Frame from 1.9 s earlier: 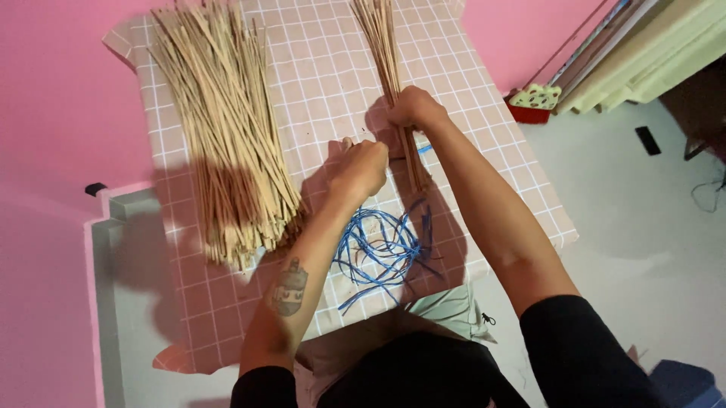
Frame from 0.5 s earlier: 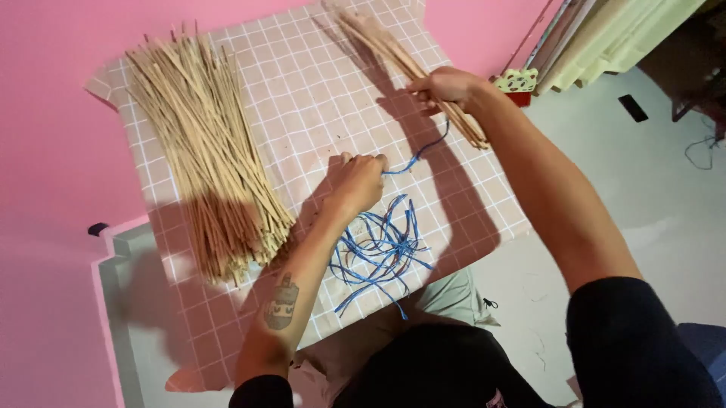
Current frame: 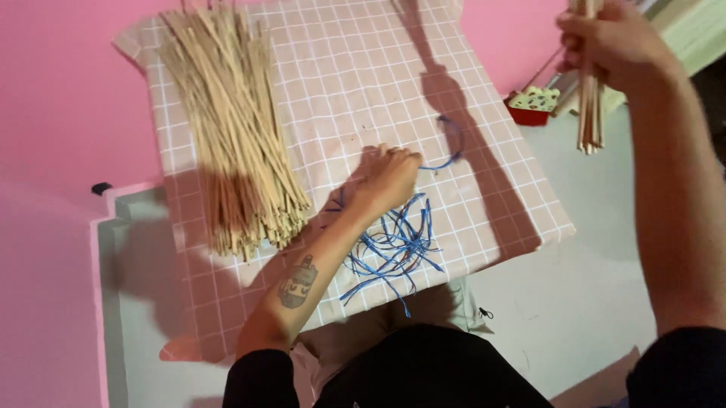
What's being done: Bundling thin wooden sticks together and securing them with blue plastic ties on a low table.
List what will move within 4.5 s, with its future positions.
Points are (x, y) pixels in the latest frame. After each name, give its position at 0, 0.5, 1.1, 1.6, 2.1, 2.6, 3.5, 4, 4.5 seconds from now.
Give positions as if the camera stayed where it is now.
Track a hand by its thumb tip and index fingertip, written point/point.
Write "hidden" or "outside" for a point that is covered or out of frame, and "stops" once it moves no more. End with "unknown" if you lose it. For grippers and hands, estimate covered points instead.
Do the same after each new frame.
thick bundle of wooden sticks: (589, 40) (338, 90) (308, 106) hidden hidden hidden hidden hidden hidden
tangle of blue plastic ties: (390, 246) (390, 246) (390, 246) (390, 246) (394, 244) (411, 234) (471, 177) stops
left hand: (403, 173)/(418, 170) (434, 207)/(437, 191) (362, 319)/(360, 287) (317, 296)/(307, 259) (366, 271)/(355, 244) (417, 267)/(397, 226) (433, 217)/(444, 159) (407, 261)/(414, 194) (426, 184)/(420, 122)
right hand: (558, 21)/(556, 26) (324, 90)/(332, 96) (304, 121)/(311, 118) (295, 136)/(300, 145) (379, 230)/(366, 211) (422, 288)/(412, 217) (505, 202)/(501, 152) (449, 234)/(428, 196) (408, 151)/(389, 119)

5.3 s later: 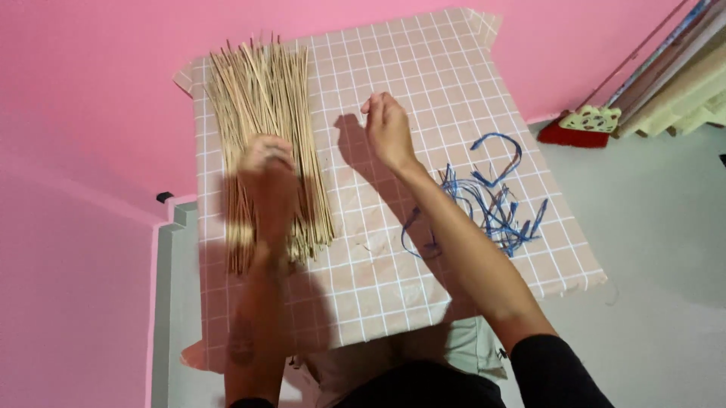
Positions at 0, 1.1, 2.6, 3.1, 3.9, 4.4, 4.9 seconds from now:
slim bunch of thin wooden sticks: hidden hidden hidden hidden hidden (313, 123) (330, 70)
left hand: (277, 140)/(296, 144) (257, 119)/(256, 118) (276, 123)/(276, 121) (234, 137)/(236, 141) (246, 139)/(247, 143) (259, 140)/(268, 151) (260, 142)/(265, 151)
right hand: (375, 98)/(363, 111) (308, 155)/(316, 159) (311, 150)/(316, 151) (286, 163)/(298, 163) (288, 170)/(293, 173) (314, 126)/(307, 124) (335, 90)/(319, 86)

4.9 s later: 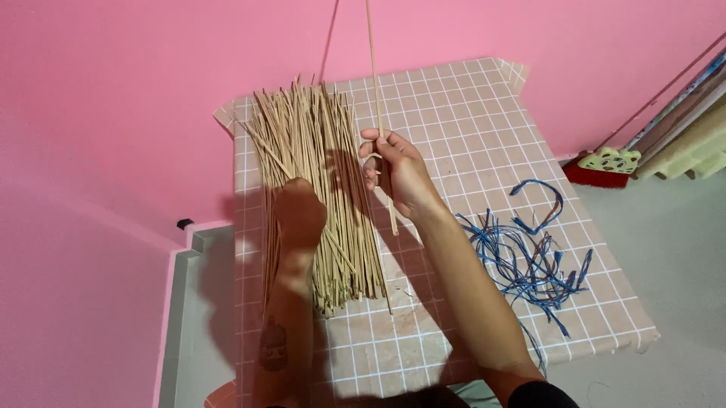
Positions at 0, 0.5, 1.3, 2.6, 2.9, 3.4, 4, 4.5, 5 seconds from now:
slim bunch of thin wooden sticks: (379, 119) (381, 140) (387, 184) (397, 183) (393, 180) (391, 177) (408, 179) (404, 178) (398, 180)
left hand: (297, 184)/(300, 192) (288, 191)/(289, 195) (397, 225)/(397, 213) (292, 226)/(292, 236) (349, 220)/(353, 218) (394, 231)/(389, 226) (322, 222)/(307, 219) (309, 228)/(308, 239) (359, 231)/(358, 234)
right hand: (382, 139)/(366, 134) (381, 183)/(367, 170) (398, 240)/(385, 222) (404, 236)/(392, 229) (402, 237)/(389, 229) (404, 236)/(391, 224) (409, 235)/(399, 219) (408, 236)/(397, 221) (403, 238)/(393, 224)

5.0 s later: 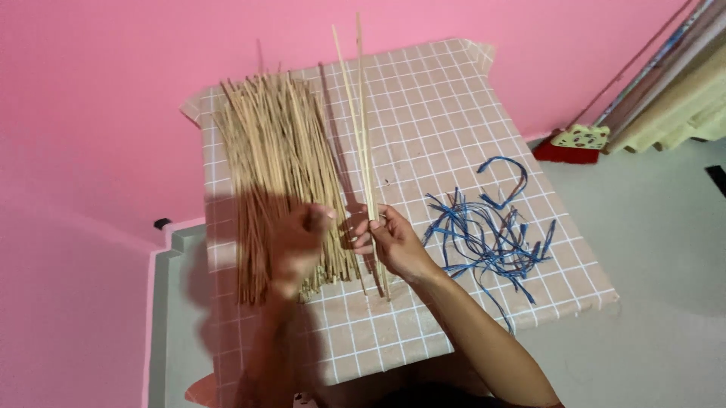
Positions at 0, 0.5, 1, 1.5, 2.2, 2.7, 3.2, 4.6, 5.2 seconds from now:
slim bunch of thin wooden sticks: (366, 162) (362, 159) (376, 158) (368, 161) (369, 163) (365, 154) (355, 151) (379, 151) (371, 158)
left hand: (328, 212)/(329, 216) (369, 227)/(368, 221) (319, 204)/(320, 204) (285, 215)/(274, 225) (302, 205)/(305, 210) (362, 218)/(360, 216) (372, 214)/(358, 202) (250, 249)/(247, 242) (316, 246)/(316, 227)

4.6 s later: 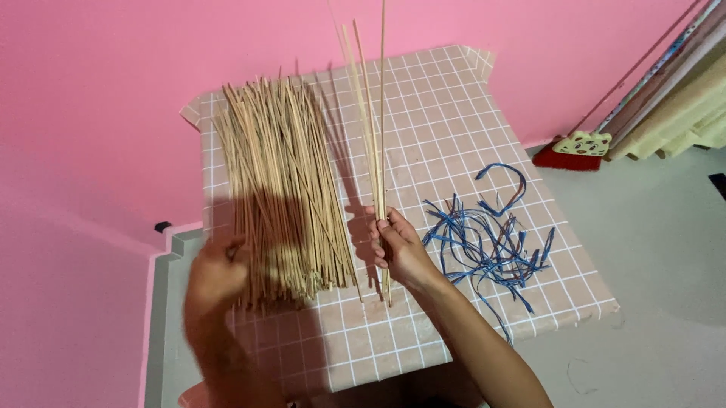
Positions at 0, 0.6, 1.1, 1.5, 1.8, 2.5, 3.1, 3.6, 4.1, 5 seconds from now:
slim bunch of thin wooden sticks: (377, 161) (369, 167) (361, 159) (368, 156) (363, 164) (357, 162) (364, 163) (367, 160) (369, 160) (376, 159)
left hand: (247, 258)/(244, 250) (311, 257)/(313, 238) (367, 221)/(365, 210) (289, 209)/(278, 209) (259, 227)/(245, 236) (236, 234)/(233, 232) (358, 228)/(353, 221) (344, 217)/(338, 205) (334, 227)/(326, 218) (370, 234)/(370, 224)

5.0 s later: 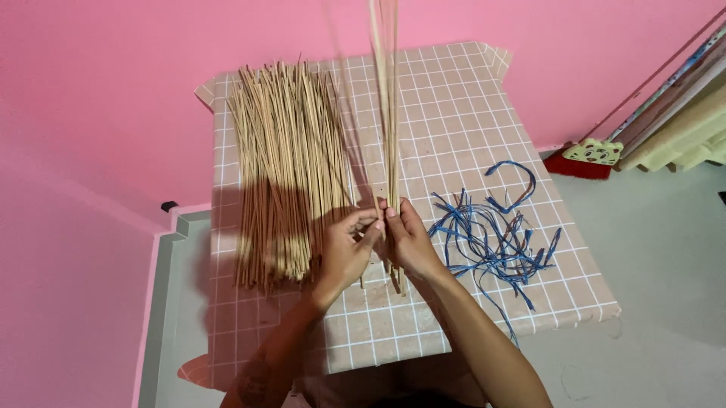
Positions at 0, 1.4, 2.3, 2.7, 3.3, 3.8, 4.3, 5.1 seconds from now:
slim bunch of thin wooden sticks: (391, 150) (414, 153) (399, 148) (388, 147) (378, 153) (396, 149) (404, 151) (390, 155)
left hand: (380, 223)/(381, 214) (376, 259)/(374, 228) (275, 206)/(272, 213) (282, 200)/(283, 198) (374, 218)/(369, 211) (306, 204)/(292, 205) (283, 213)/(281, 216) (379, 229)/(373, 224)
right hand: (394, 208)/(382, 205) (415, 207)/(401, 202) (405, 205)/(384, 206) (391, 213)/(377, 207) (384, 221)/(369, 214) (393, 215)/(378, 208) (399, 212)/(386, 217) (389, 216)/(377, 219)

